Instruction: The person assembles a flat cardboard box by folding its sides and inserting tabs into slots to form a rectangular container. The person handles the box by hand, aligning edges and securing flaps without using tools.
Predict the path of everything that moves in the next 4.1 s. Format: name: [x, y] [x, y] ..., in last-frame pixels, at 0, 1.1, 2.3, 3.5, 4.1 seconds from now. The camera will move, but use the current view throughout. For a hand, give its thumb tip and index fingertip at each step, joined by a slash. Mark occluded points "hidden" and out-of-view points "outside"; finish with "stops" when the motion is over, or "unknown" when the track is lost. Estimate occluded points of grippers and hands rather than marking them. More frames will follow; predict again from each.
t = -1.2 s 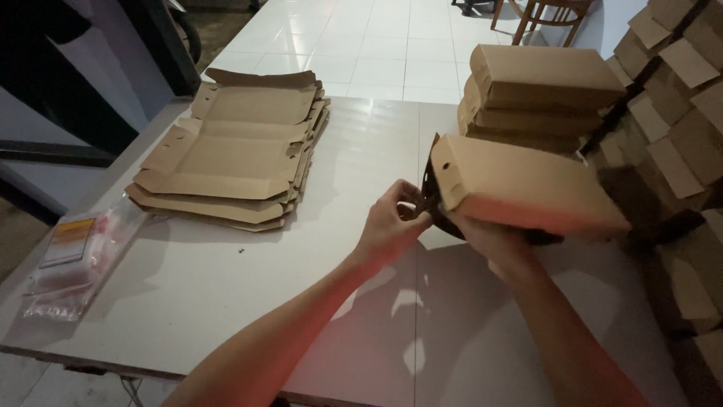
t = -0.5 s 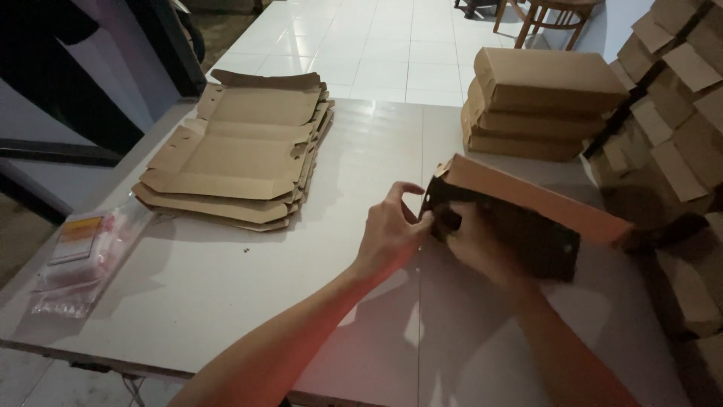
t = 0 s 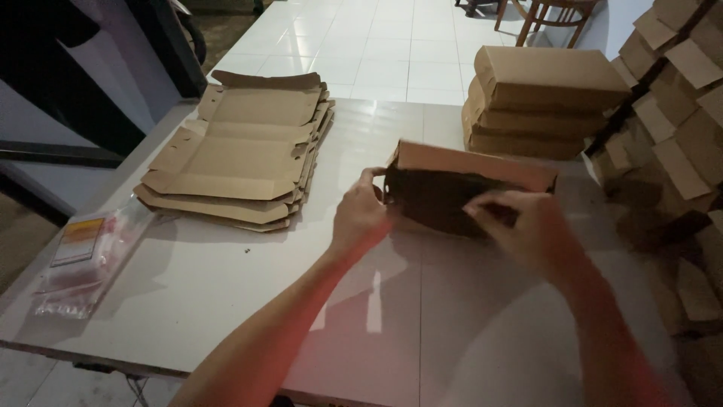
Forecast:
brown cardboard box: [470, 190] [457, 189] [448, 204] [443, 185] [436, 179]
left hand: [407, 198]/[388, 172] [387, 176]/[389, 176] [373, 172]/[381, 161] [394, 201]/[367, 132] [389, 184]/[386, 157]
right hand: [473, 213]/[473, 205] [520, 171]/[524, 181] [510, 196]/[512, 183] [486, 208]/[489, 169] [474, 228]/[480, 175]

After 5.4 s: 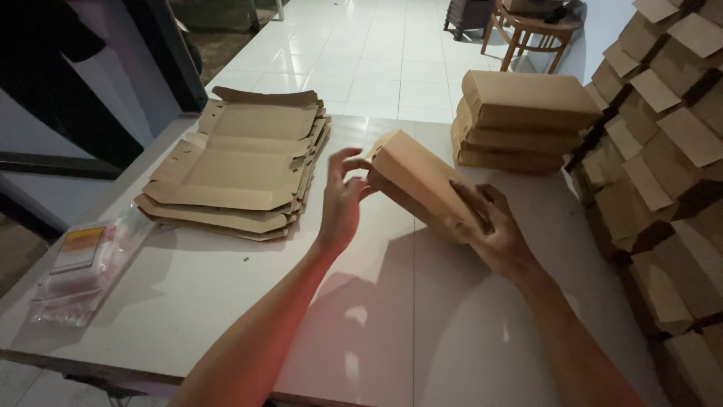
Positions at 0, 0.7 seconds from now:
left hand: [362, 177]/[365, 150] [369, 185]/[375, 166]

